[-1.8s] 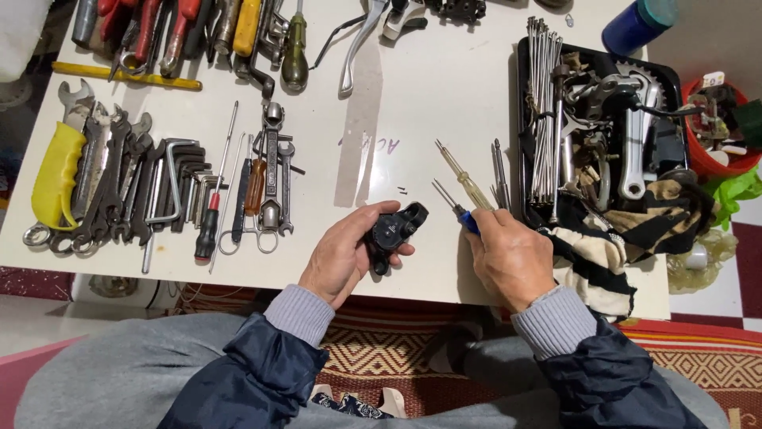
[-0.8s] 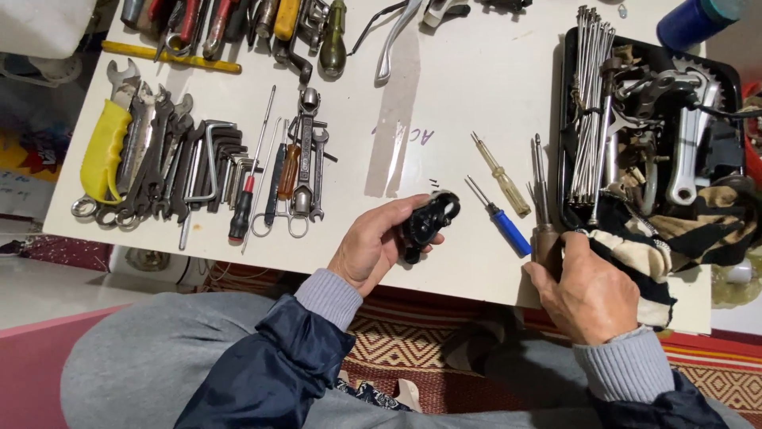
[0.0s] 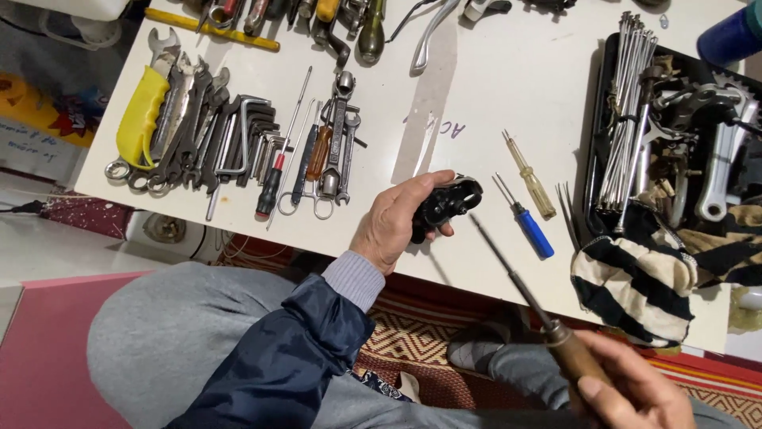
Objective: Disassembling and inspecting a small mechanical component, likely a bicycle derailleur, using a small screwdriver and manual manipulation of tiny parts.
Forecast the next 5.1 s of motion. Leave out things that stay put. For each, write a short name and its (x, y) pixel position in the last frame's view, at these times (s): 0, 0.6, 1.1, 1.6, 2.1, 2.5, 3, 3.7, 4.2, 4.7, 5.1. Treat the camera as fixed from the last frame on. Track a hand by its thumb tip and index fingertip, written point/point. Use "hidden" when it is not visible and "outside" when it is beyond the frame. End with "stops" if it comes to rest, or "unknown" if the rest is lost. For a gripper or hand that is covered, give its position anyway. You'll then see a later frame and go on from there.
black bicycle shifter body: (433, 211) (435, 214) (436, 214) (436, 214) (432, 211) (434, 214) (435, 214) (451, 219) (448, 219) stops
large wooden-handled screwdriver: (556, 332) (525, 330) (524, 331) (525, 334) (525, 333) (522, 334) (519, 333) (543, 337) (558, 319) (580, 289) (576, 286)
left hand: (426, 179)/(452, 176) (430, 177)/(459, 184) (435, 180)/(459, 178) (433, 195)/(457, 180) (427, 188)/(456, 172) (431, 193)/(454, 177) (432, 190)/(451, 178) (450, 200)/(463, 181) (446, 197)/(461, 178) (446, 194)/(459, 175) (441, 191)/(457, 172)
right hand: (589, 388)/(578, 339) (557, 386)/(549, 340) (558, 385)/(548, 341) (578, 369)/(531, 349) (576, 370)/(529, 351) (572, 369)/(529, 349) (539, 392)/(544, 343) (596, 365)/(549, 336) (634, 354)/(648, 322) (645, 344)/(687, 308) (657, 331)/(669, 295)

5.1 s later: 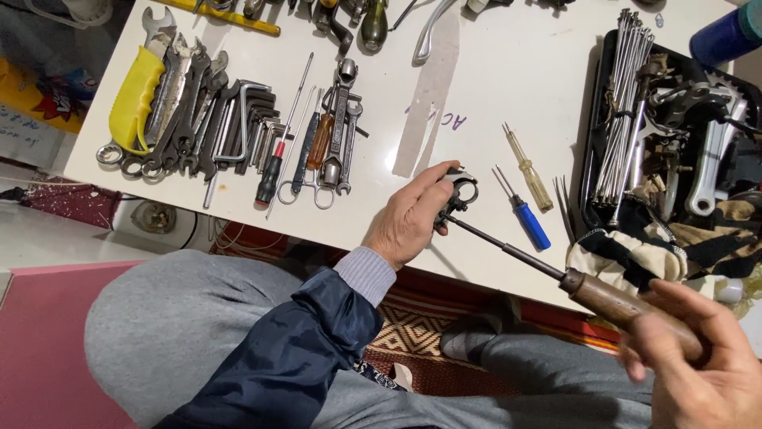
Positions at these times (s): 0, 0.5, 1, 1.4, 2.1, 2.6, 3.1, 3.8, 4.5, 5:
large wooden-handled screwdriver: (571, 281) (579, 276) (578, 274) (576, 277) (579, 270) stops
right hand: (649, 325)/(660, 290) (638, 337)/(694, 274) (640, 339)/(699, 270) (663, 319)/(684, 275) (646, 334)/(704, 266) (651, 341)/(717, 274) (655, 346)/(710, 270) (662, 322)/(726, 256) (665, 340)/(732, 268) (683, 331)/(721, 277)

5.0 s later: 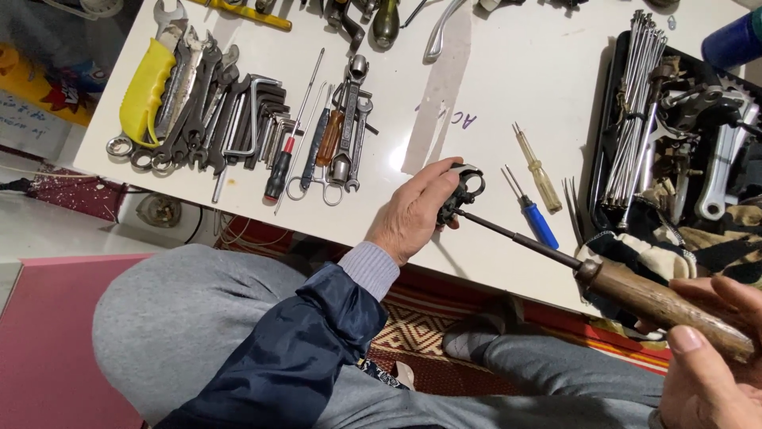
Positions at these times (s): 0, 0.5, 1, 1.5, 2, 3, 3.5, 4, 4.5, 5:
black bicycle shifter body: (451, 205) (451, 206) (453, 206) (434, 197) (433, 201) (442, 213) (440, 212) (438, 211) (433, 200) (435, 197)
large wooden-handled screwdriver: (588, 273) (597, 274) (603, 276) (648, 276) (579, 254) (541, 272) (545, 281) (613, 243) (587, 222) (577, 220)
black shifter cover with ring clamp: (468, 187) (469, 187) (468, 186) (445, 174) (441, 179) (458, 189) (455, 188) (452, 190) (446, 180) (447, 176)
long black screw: hidden (462, 212) (466, 213) (490, 189) (483, 169) hidden hidden hidden hidden (430, 153)
left hand: (451, 177)/(462, 163) (452, 175)/(463, 164) (455, 175)/(462, 164) (430, 164)/(445, 151) (432, 171)/(447, 163) (457, 188)/(459, 198) (452, 185)/(454, 194) (450, 182)/(458, 187) (430, 157)/(451, 162) (428, 166)/(449, 156)
right hand: (689, 335)/(729, 282) (699, 341)/(734, 285) (708, 349)/(739, 290) (751, 337)/(741, 290) (643, 312)/(661, 293) (584, 342)/(608, 327) (591, 349)/(618, 336) (631, 307)/(666, 299) (582, 278)/(606, 259) (570, 272)/(593, 254)

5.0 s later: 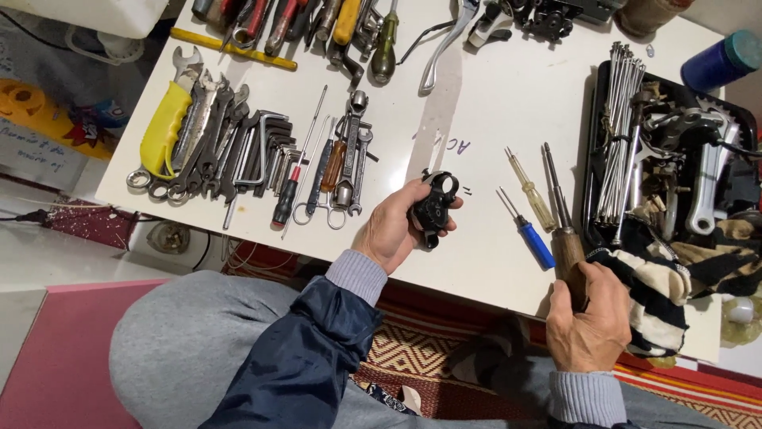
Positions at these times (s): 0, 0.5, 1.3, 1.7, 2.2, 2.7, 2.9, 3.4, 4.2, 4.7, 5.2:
black shifter cover with ring clamp: (439, 195) (448, 200) (449, 206) (450, 208) (452, 206) (453, 205) (453, 206) (452, 207) (452, 210) (494, 195) (543, 151)
left hand: (421, 187)/(442, 178) (435, 197)/(451, 177) (431, 203)/(445, 184) (432, 199)/(448, 182) (431, 196)/(446, 180) (433, 196)/(449, 180) (433, 197)/(447, 181) (434, 198)/(447, 182) (432, 195)/(447, 182) (426, 195)/(446, 182) (423, 190)/(446, 188)
right hand: (563, 284)/(583, 266) (550, 265)/(567, 246) (451, 203)/(460, 207) (455, 202)/(463, 209) (455, 201)/(463, 209) (459, 202)/(464, 209) (458, 207)/(465, 212) (457, 206)/(464, 211) (464, 204)/(467, 209) (515, 178)/(511, 181) (560, 139)/(569, 144)

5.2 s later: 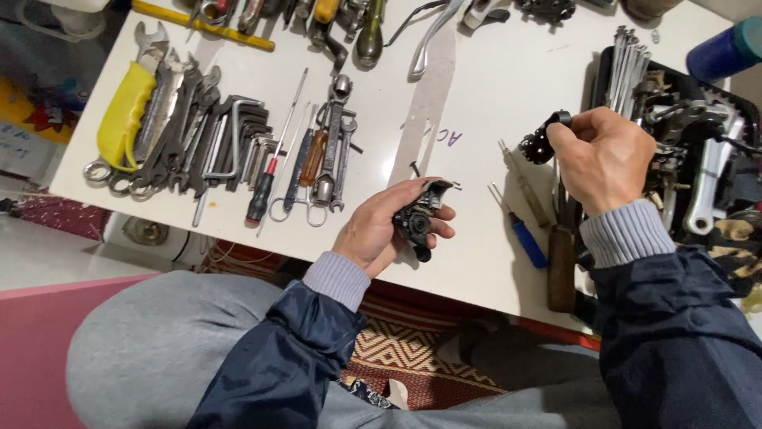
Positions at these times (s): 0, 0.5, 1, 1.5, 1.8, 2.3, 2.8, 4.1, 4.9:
black bicycle shifter body: (418, 219) (413, 218) (418, 224) (444, 260) (452, 263) (455, 267) (463, 263) (477, 257) (469, 263)
black shifter cover with ring clamp: (542, 141) (530, 152) (537, 155) stops
left hand: (413, 184)/(437, 180) (402, 171)/(433, 189) (404, 170)/(444, 194) (451, 189)/(473, 235) (470, 257)/(463, 244) (468, 265)/(462, 255) (478, 252)/(474, 246) (486, 271)/(476, 237) (482, 271)/(480, 245)
right hand: (561, 128)/(570, 133) (543, 139)/(551, 143) (504, 195)/(505, 167) (484, 248)/(472, 216) (490, 257)/(482, 227) (495, 271)/(488, 242) (504, 259)/(496, 236) (503, 265)/(516, 218) (511, 263)/(502, 248)

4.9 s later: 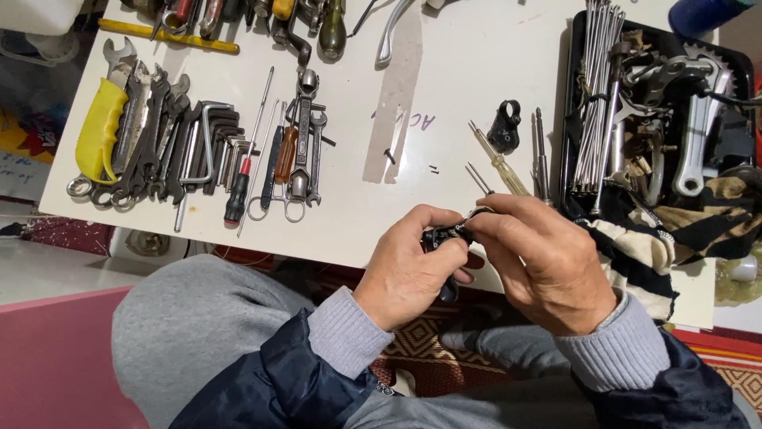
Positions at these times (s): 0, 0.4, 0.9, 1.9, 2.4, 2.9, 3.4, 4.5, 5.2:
black bicycle shifter body: (445, 242) (443, 240) (440, 237) (439, 232) (431, 236) (430, 240) (409, 233) (372, 219) (369, 224)
small black plastic piece: hidden hidden hidden (470, 214) (472, 214) (466, 210) (464, 185) hidden hidden
left hand: (459, 249)/(460, 224) (457, 244)/(456, 225) (453, 241)/(450, 220) (450, 245)/(441, 216) (429, 231)/(428, 212) (429, 229)/(424, 214) (409, 221)/(405, 207) (369, 206)/(369, 195) (347, 189)/(371, 195)
right hand: (485, 238)/(474, 224) (486, 235)/(472, 224) (482, 233)/(477, 219) (481, 226)/(483, 223) (492, 222)/(492, 215) (480, 213)/(481, 212) (479, 190)/(479, 192) (436, 162)/(439, 164) (430, 150)/(420, 142)

